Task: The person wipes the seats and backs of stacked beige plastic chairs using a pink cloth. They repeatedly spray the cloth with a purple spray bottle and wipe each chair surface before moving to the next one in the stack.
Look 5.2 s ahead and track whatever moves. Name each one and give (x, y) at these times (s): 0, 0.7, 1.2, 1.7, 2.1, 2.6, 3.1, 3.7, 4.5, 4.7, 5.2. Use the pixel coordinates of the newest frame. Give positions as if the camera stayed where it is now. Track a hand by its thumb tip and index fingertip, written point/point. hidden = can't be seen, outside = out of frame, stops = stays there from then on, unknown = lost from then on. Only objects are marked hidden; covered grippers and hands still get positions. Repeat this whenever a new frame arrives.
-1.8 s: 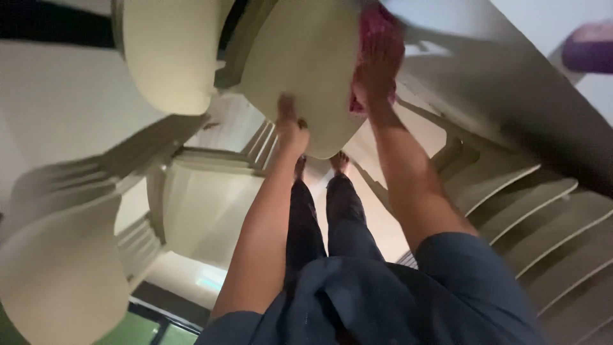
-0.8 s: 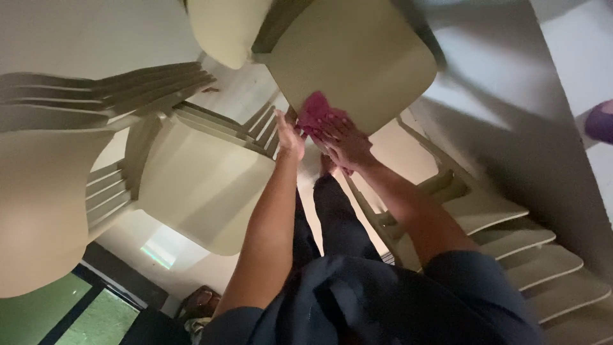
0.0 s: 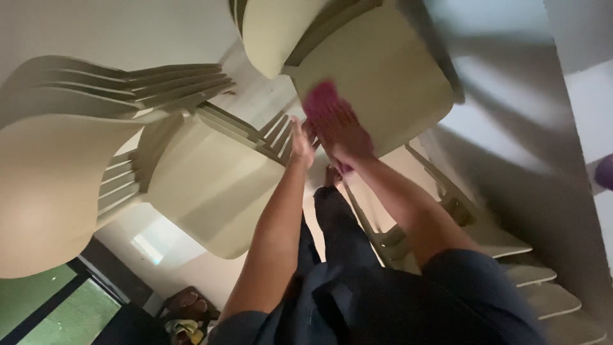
pink cloth: (326, 107) (390, 38) (379, 37) (284, 75) (279, 83) (293, 67) (293, 72) (275, 100) (273, 100) (278, 90) (283, 85)
left hand: (291, 118)/(311, 116) (299, 111)/(306, 115) (287, 106)/(286, 104) (258, 44)/(243, 45) (265, 53)/(252, 63) (268, 50)/(255, 60) (268, 56)/(257, 64) stops
right hand: (320, 132)/(315, 107) (370, 77)/(372, 45) (374, 59)/(376, 44) (279, 77)/(277, 71) (283, 78)/(283, 66) (284, 80)/(285, 68) (284, 84)/(285, 71) (285, 78)/(281, 63) (283, 76)/(283, 65) (278, 88)/(281, 74) (285, 84)/(286, 68)

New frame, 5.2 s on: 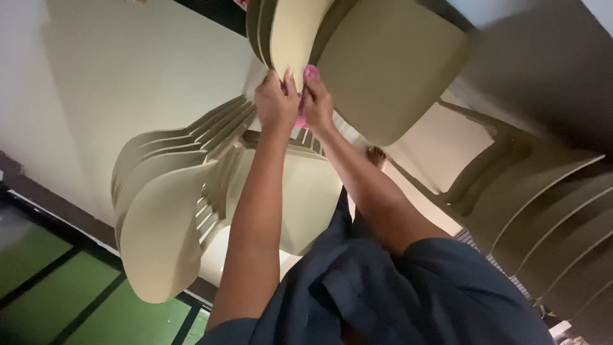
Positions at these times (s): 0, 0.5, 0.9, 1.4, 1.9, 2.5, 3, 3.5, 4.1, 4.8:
pink cloth: (306, 91) (301, 110) (305, 93) (303, 99) (302, 101) (319, 47) (317, 57) (314, 66) (311, 79) (305, 97)
right hand: (307, 89)/(304, 76) (308, 84)/(303, 71) (305, 96)/(303, 76) (306, 86)/(300, 70) (311, 72)/(301, 53) (311, 68)/(316, 48) (307, 78)/(311, 51) (318, 53)/(320, 31) (307, 87)/(312, 69) (309, 87)/(303, 73)

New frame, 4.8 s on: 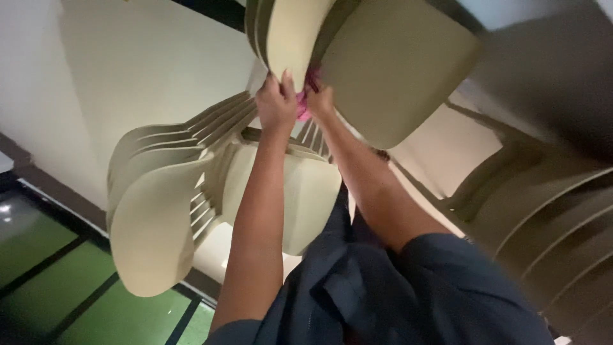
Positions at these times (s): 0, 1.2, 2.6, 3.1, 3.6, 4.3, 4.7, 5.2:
pink cloth: (306, 96) (416, 72) (496, 272) outside outside (343, 291) (307, 234) (313, 188)
beige plastic chair: (388, 63) (376, 73) (413, 291) outside outside (294, 342) (262, 269) (273, 200)
left hand: (288, 73)/(285, 79) (349, 117)/(329, 111) (345, 273)/(320, 255) outside outside outside (262, 292)/(258, 289) (272, 236)/(264, 235)
right hand: (311, 86)/(305, 72) (423, 49)/(446, 19) (541, 274)/(587, 257) outside outside (336, 286)/(347, 268) (294, 222)/(299, 201) (305, 171)/(307, 151)

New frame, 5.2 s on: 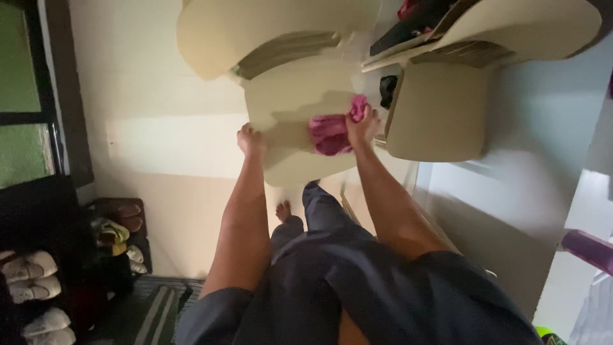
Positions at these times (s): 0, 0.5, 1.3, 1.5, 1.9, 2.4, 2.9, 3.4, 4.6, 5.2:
pink cloth: (335, 130) (332, 132) (326, 135) (327, 129) (329, 142) (239, 108) (230, 105) (230, 104) (271, 124) (335, 150)
left hand: (256, 130)/(249, 123) (273, 134)/(253, 115) (280, 148)/(287, 120) (280, 149)/(287, 121) (285, 155)/(287, 124) (206, 65)/(192, 47) (192, 60)/(183, 39) (200, 70)/(192, 62) (270, 130)/(261, 111) (310, 160)/(316, 133)
right hand: (347, 115)/(365, 104) (343, 120)/(354, 104) (306, 140)/(310, 115) (312, 131)/(314, 107) (312, 143)/(312, 126) (249, 98)/(243, 72) (233, 99)/(225, 89) (230, 98)/(234, 70) (281, 129)/(279, 107) (319, 161)/(332, 140)

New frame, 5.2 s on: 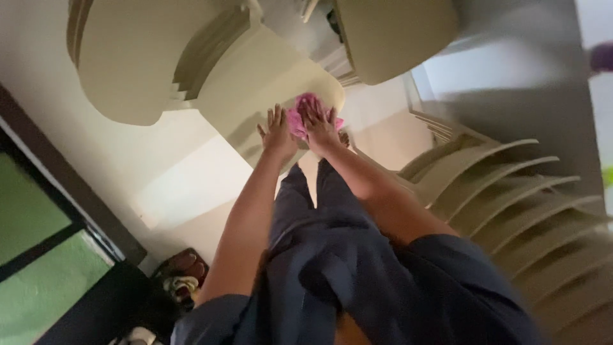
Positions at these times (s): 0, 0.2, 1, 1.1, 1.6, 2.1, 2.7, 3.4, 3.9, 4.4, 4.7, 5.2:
pink cloth: (310, 115) (304, 90) (317, 108) (314, 99) (284, 143) (302, 125) (518, 64) outside (424, 46) (372, 23) (382, 8) (399, 21)
purple spray bottle with pink nozzle: (602, 58) (602, 58) (602, 58) (602, 58) (602, 58) (602, 58) (602, 58) outside (426, 7) (370, 13) outside (408, 21)
left hand: (293, 138)/(284, 110) (283, 138)/(275, 111) (285, 137)/(271, 113) (279, 137)/(266, 113) (260, 138)/(244, 123) (311, 123)/(288, 102) (525, 58)/(525, 33) outside (431, 19)/(418, 5) (371, 6)/outside outside (406, 6)/outside
right hand: (301, 134)/(302, 107) (301, 105)/(296, 76) (312, 121)/(311, 94) (309, 115)/(306, 87) (266, 161)/(257, 143) (303, 122)/(310, 105) (586, 63)/outside outside outside outside outside outside

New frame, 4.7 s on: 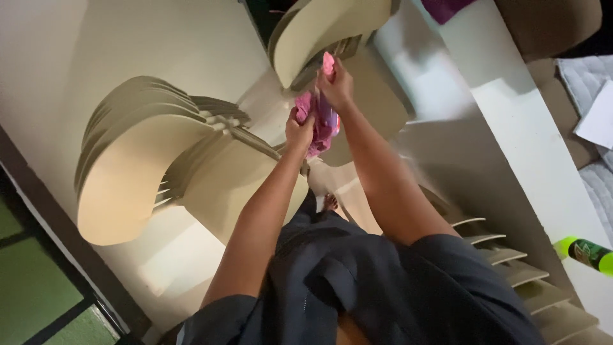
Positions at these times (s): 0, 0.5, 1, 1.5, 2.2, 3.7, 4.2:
pink cloth: (314, 121) (330, 129) (340, 168) (330, 174) (336, 172) (530, 149) (520, 154)
purple spray bottle with pink nozzle: (329, 100) (352, 112) (360, 177) (345, 175) (355, 160) (569, 143) (560, 154)
left hand: (314, 112)/(306, 103) (331, 120)/(324, 109) (343, 162)/(334, 152) (333, 168)/(323, 159) (340, 166)/(333, 157) (536, 157)/(534, 144) (528, 152)/(526, 138)
right hand: (320, 71)/(330, 59) (353, 82)/(362, 73) (356, 149)/(364, 137) (335, 147)/(338, 136) (357, 133)/(368, 123) (591, 142)/outside (584, 141)/outside

